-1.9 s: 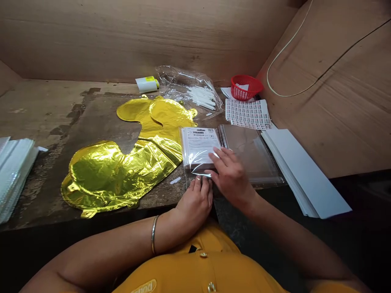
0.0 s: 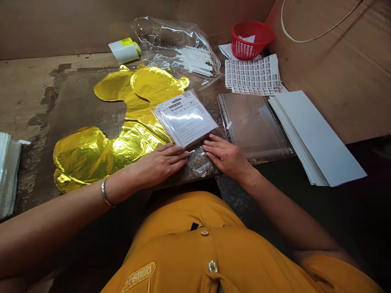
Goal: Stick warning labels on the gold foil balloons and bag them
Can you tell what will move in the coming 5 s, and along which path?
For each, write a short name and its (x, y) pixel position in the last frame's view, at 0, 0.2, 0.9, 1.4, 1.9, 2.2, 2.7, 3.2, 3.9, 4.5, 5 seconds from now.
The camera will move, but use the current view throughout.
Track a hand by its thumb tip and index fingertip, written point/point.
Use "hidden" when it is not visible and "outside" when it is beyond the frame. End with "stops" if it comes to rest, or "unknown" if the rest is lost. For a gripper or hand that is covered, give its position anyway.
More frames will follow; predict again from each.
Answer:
clear bag of packaged balloons with printed cards: (186, 123) (185, 125) (183, 127) (181, 129) (179, 129) (179, 130) (178, 130) (180, 130) (179, 131) (188, 132) (190, 130)
left hand: (179, 165)/(188, 162) (180, 167)/(192, 160) (176, 178)/(189, 169) (181, 182)/(190, 169) (180, 182)/(190, 169) (181, 181)/(190, 169) (181, 181)/(189, 170) (184, 176)/(188, 168) (185, 177)/(186, 169) (177, 174)/(179, 177) (178, 172)/(185, 172)
right hand: (208, 153)/(202, 149) (208, 154)/(201, 151) (208, 154)/(203, 153) (191, 181)/(186, 178) (195, 185)/(192, 188) (191, 180)/(187, 178) (190, 178)/(192, 183) (209, 180)/(203, 177) (190, 176)/(190, 181) unknown

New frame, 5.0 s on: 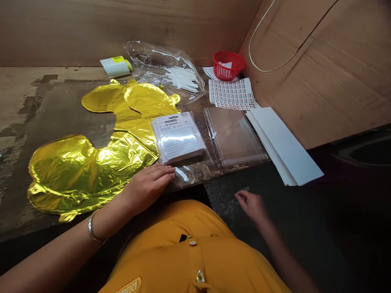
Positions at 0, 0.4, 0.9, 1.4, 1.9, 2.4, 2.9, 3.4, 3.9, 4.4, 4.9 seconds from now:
clear bag of packaged balloons with printed cards: (178, 140) (177, 144) (179, 144) (180, 144) (179, 143) (183, 147) stops
gold foil number balloon: (128, 146) (128, 146) (128, 146) (128, 146) (128, 146) (128, 146) (128, 146) (122, 142) (128, 143) (117, 140) (133, 151)
left hand: (168, 180)/(175, 179) (159, 180)/(163, 182) (166, 176)/(173, 172) (163, 165)/(166, 165) (161, 150)/(160, 154) (152, 144)/(151, 136) (151, 156)/(153, 148) (89, 123)/(94, 112) (98, 137)/(96, 123) (83, 130)/(87, 131) (102, 167)/(104, 145)
right hand: (236, 193)/(236, 194) (204, 167)/(194, 157) (198, 171)/(190, 165) (201, 157)/(195, 157) (200, 146)/(202, 149) (213, 142)/(210, 140) (204, 146)/(206, 139) (191, 151)/(192, 136) (187, 156)/(184, 143) stops

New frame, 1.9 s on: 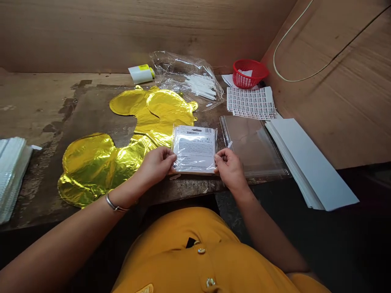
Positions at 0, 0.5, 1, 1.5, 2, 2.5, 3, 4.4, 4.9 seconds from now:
gold foil number balloon: (147, 144) (147, 144) (147, 144) (138, 144) (144, 145) (134, 141) (148, 153) (147, 140) (147, 140)
left hand: (176, 156)/(174, 159) (168, 149)/(168, 141) (167, 161)/(169, 153) (114, 125)/(119, 115) (120, 138)/(119, 125) (109, 132)/(111, 132) (122, 167)/(125, 146) (134, 70)/(131, 73) (128, 66)/(131, 71)
right hand: (215, 155)/(216, 158) (229, 152)/(226, 149) (220, 155)/(222, 148) (206, 160)/(208, 144) (201, 164)/(199, 150) (202, 164)/(200, 151) (202, 164)/(199, 150) (217, 129)/(211, 125) (153, 70)/(153, 75)

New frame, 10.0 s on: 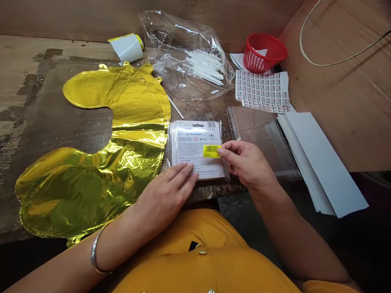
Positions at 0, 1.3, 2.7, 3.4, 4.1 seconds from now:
clear bag of packaged balloons with printed cards: (198, 150) (198, 150) hidden outside outside
yellow barcode label: (212, 151) (200, 156) hidden hidden hidden
left hand: (184, 186)/(196, 176) (194, 182)/(194, 179) unknown
right hand: (215, 148)/(220, 153) (207, 155)/(208, 161) outside outside unknown

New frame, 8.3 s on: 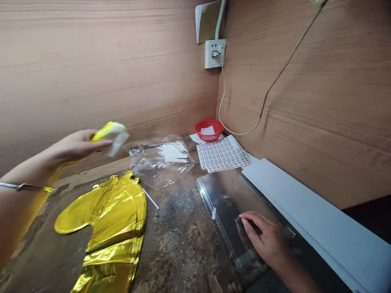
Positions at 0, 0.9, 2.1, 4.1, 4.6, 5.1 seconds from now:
roll of yellow labels: (111, 136) (213, 130) (208, 136) hidden hidden hidden
stack of clear plastic bags: (238, 216) (238, 216) (229, 203) hidden (202, 134) (199, 134)
left hand: (123, 139)/(122, 140) (216, 128)/(214, 122) (226, 239)/(231, 225) unknown
right hand: (245, 220)/(240, 220) (249, 219)/(242, 217) (242, 197)/(245, 194) unknown

